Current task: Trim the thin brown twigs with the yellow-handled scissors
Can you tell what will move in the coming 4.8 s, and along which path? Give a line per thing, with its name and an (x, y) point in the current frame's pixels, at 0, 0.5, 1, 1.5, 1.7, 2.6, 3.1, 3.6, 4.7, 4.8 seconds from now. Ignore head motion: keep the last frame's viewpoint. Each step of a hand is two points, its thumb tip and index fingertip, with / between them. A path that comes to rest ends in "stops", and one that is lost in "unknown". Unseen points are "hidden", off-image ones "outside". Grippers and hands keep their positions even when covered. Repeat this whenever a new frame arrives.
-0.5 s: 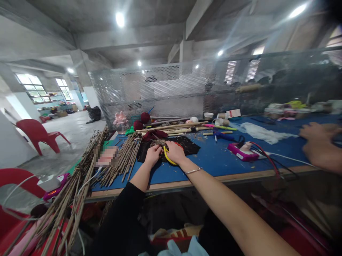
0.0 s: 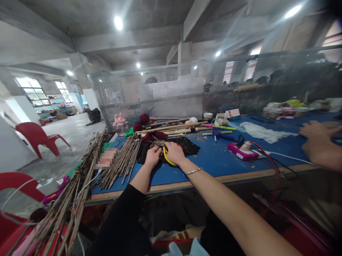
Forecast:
left hand: (163, 149)/(164, 150) (162, 149)/(164, 150) (161, 147)/(162, 148) (162, 148)/(163, 150) (162, 148)/(162, 150) (161, 146)/(161, 148) (161, 146)/(161, 150) (163, 141)/(163, 144) stops

